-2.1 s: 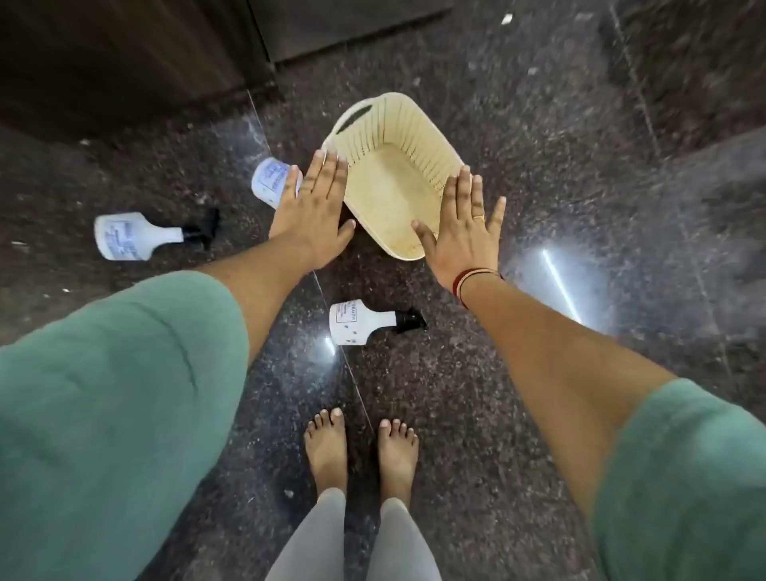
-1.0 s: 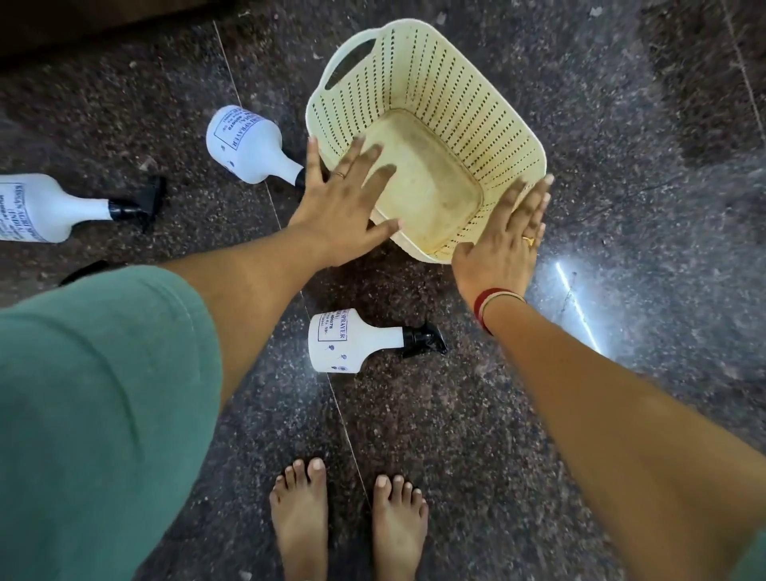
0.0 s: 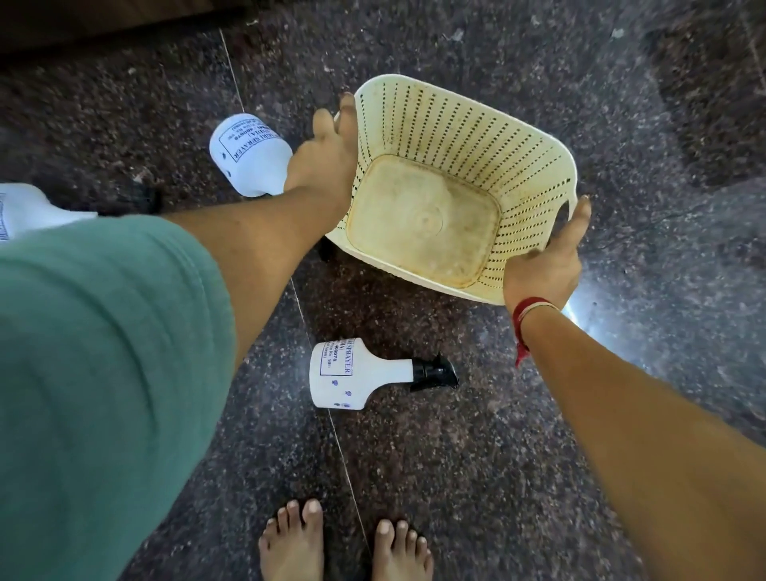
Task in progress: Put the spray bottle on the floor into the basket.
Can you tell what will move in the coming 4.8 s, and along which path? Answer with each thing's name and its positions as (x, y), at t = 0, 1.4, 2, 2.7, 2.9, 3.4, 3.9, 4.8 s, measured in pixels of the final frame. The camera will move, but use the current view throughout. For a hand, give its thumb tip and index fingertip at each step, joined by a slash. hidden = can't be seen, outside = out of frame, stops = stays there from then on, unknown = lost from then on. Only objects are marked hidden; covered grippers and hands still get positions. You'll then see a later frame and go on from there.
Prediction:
cream plastic basket: (445, 194) (162, 478) (214, 446) (233, 445) (229, 452) stops
white spray bottle with black trigger: (369, 373) (369, 373) (369, 373) (369, 373) (369, 373) (369, 373) (353, 339) (106, 547)
left hand: (322, 181)/(338, 94) outside (71, 517)/(30, 448) (110, 515)/(64, 463) (111, 486)/(65, 456) (246, 415)/(223, 357) (269, 409)/(246, 349) (117, 477)/(96, 419)
right hand: (408, 488)/(411, 480) (309, 442)/(300, 361) (340, 425)/(334, 358) (345, 425)/(346, 364) (317, 408)/(355, 357) (381, 317)/(387, 341) (381, 301)/(389, 305) (200, 497)/(181, 474)

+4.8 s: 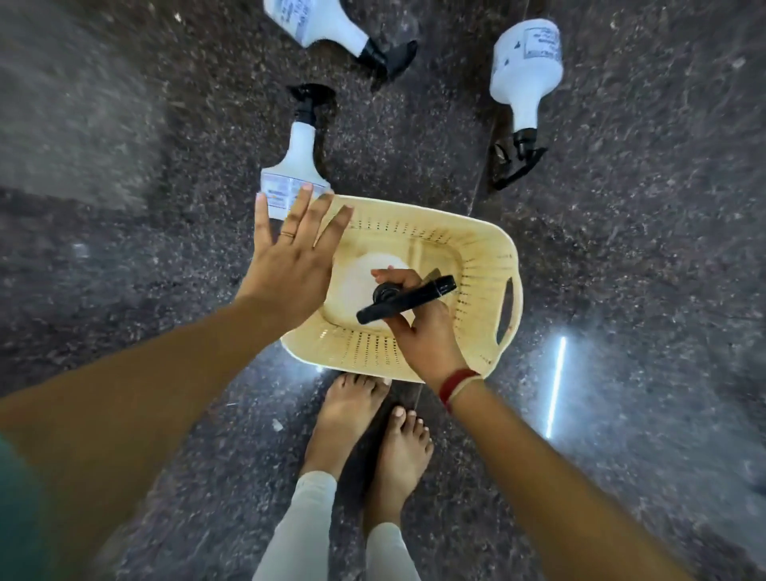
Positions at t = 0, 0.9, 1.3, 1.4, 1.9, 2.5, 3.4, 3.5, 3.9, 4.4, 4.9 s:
white spray bottle with black trigger: (378, 291) (325, 303) (337, 302) stops
white spray bottle with black trigger: (297, 165) (297, 165) (297, 165) (307, 170) (301, 138) (385, 142) (393, 245) (383, 245) (368, 240) (377, 241) (377, 241)
left hand: (326, 257)/(339, 204) (301, 225)/(271, 175) (306, 151)/(268, 138) (319, 158)/(289, 162) (311, 129)/(285, 125) (403, 174)/(415, 134) (354, 314)/(341, 251) (332, 301)/(339, 249) (309, 336)/(351, 258) (340, 314)/(341, 236) (404, 141)/(369, 96)
right hand: (381, 308)/(375, 283) (359, 325)/(339, 279) (413, 315)/(396, 280) (416, 304)/(401, 270) (400, 241)/(394, 218) (373, 71)/(393, 87) (402, 230)/(408, 220) (388, 232)/(396, 221) (372, 236)/(372, 218) (364, 202)/(399, 214) (472, 142)/(528, 100)

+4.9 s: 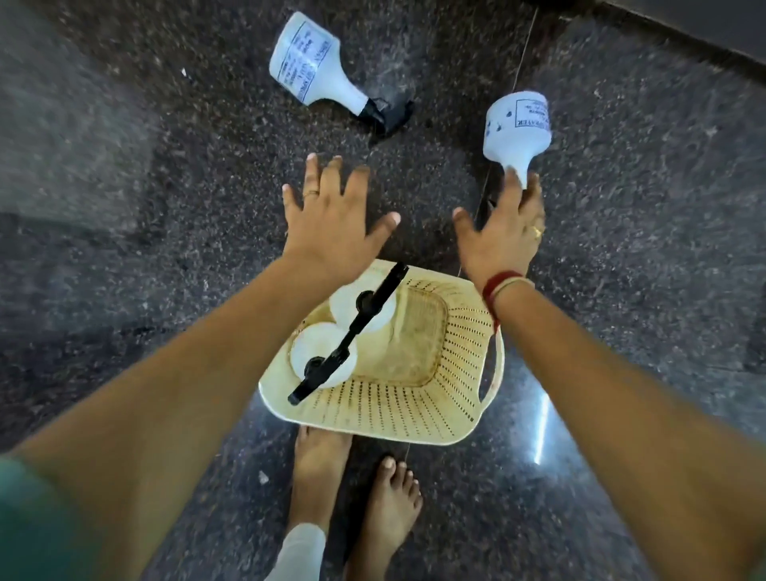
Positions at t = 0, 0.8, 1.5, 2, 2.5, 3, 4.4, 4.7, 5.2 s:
white spray bottle with black trigger: (517, 141) (517, 142) (518, 372) (430, 368) (392, 377) (389, 379) (388, 375) stops
left hand: (394, 212)/(361, 166) (396, 239)/(370, 228) (385, 251)/(361, 251) (430, 292)/(413, 272) (401, 314)/(408, 291) (318, 317)/(319, 286) (339, 362)/(330, 341) (382, 352)/(339, 297) (377, 293)/(370, 276)
right hand: (460, 209)/(513, 172) (509, 206)/(515, 208) (654, 458)/(618, 394) (446, 391)/(451, 379) (382, 400)/(403, 391) (374, 403)/(390, 385) (406, 411)/(369, 400) (392, 407)/(377, 392) (387, 412)/(371, 401)

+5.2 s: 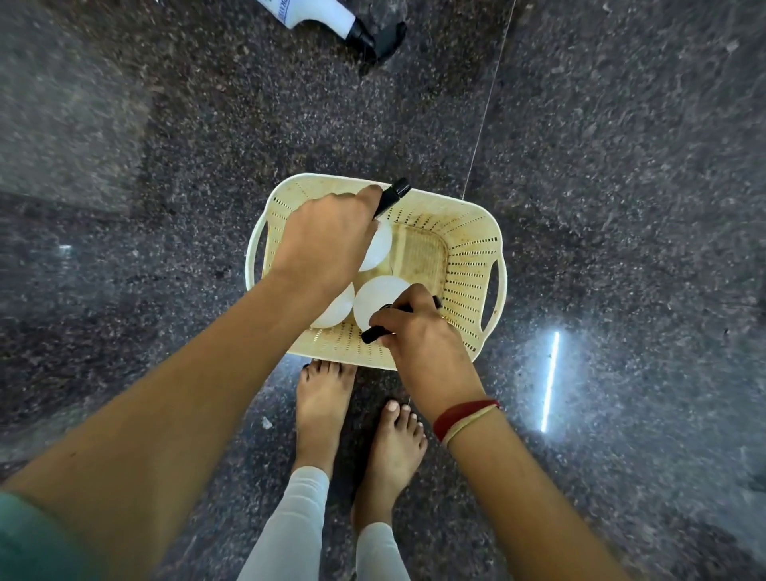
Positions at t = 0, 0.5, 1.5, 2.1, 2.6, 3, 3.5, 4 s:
white spray bottle with black trigger: (321, 10) (321, 10) outside outside (502, 199) (506, 250) (447, 248) (438, 253)
left hand: (373, 210)/(365, 193) (387, 187)/(369, 149) (302, 61)/outside (532, 59)/outside (504, 237)/(491, 181) (451, 228)/(410, 152) (355, 242)/(378, 199) (342, 234)/(372, 187)
right hand: (387, 336)/(371, 327) (369, 301)/(387, 223) (355, 85)/(364, 27) (618, 56)/outside (576, 254)/(530, 206) (578, 284)/(534, 243) (480, 240)/(453, 233) (455, 244)/(431, 246)

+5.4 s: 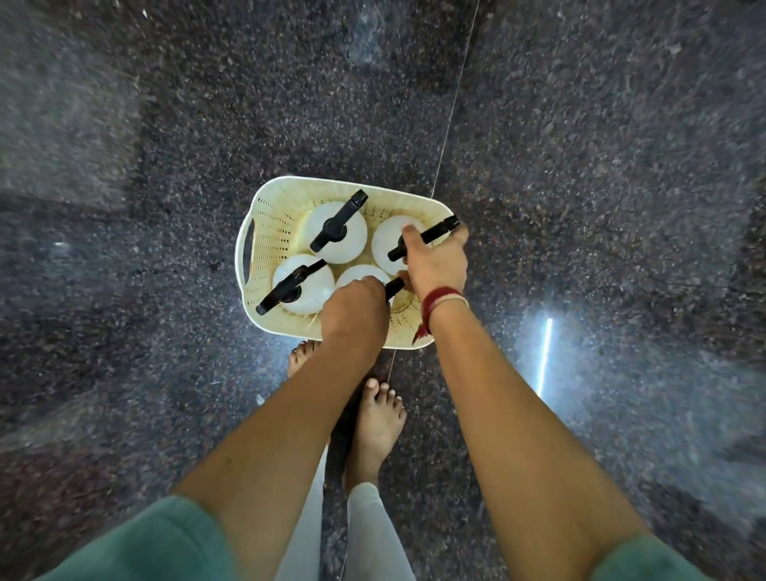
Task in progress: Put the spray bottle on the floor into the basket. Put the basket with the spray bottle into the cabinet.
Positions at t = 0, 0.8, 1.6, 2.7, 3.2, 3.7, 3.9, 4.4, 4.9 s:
cream plastic basket: (349, 261) (349, 261) (349, 261) (349, 261) (360, 262) (353, 260) (356, 263) (363, 253) outside
left hand: (376, 292)/(364, 290) (380, 287)/(365, 291) (403, 278)/(354, 260) (257, 191)/(203, 168) unknown
right hand: (405, 222)/(452, 223) (412, 234)/(440, 219) (431, 211)/(461, 237) (438, 250)/(507, 237) (440, 276)/(437, 265) (438, 284)/(438, 277) (441, 290)/(443, 279) (461, 279)/(458, 273) (636, 111)/(611, 87)

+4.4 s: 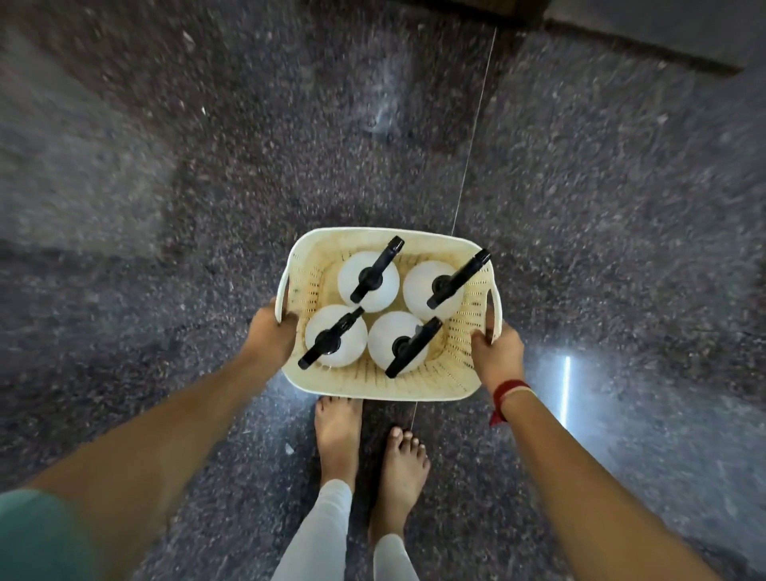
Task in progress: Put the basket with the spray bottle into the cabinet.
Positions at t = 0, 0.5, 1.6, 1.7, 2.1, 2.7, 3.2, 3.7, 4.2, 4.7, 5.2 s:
cream plastic basket: (388, 314) (452, 132) outside outside outside outside outside outside outside outside outside
dark wooden cabinet door: (479, 8) (479, 8) (479, 8) (479, 8) (479, 8) outside outside outside outside (221, 13) (178, 17)
left hand: (308, 327)/(320, 327) (249, 119)/(275, 126) outside outside outside outside outside outside (529, 15)/(467, 23) (428, 177)/(411, 168) (394, 201)/(386, 189)
right hand: (477, 334)/(474, 329) (611, 217)/(590, 197) outside outside outside outside outside outside outside outside outside

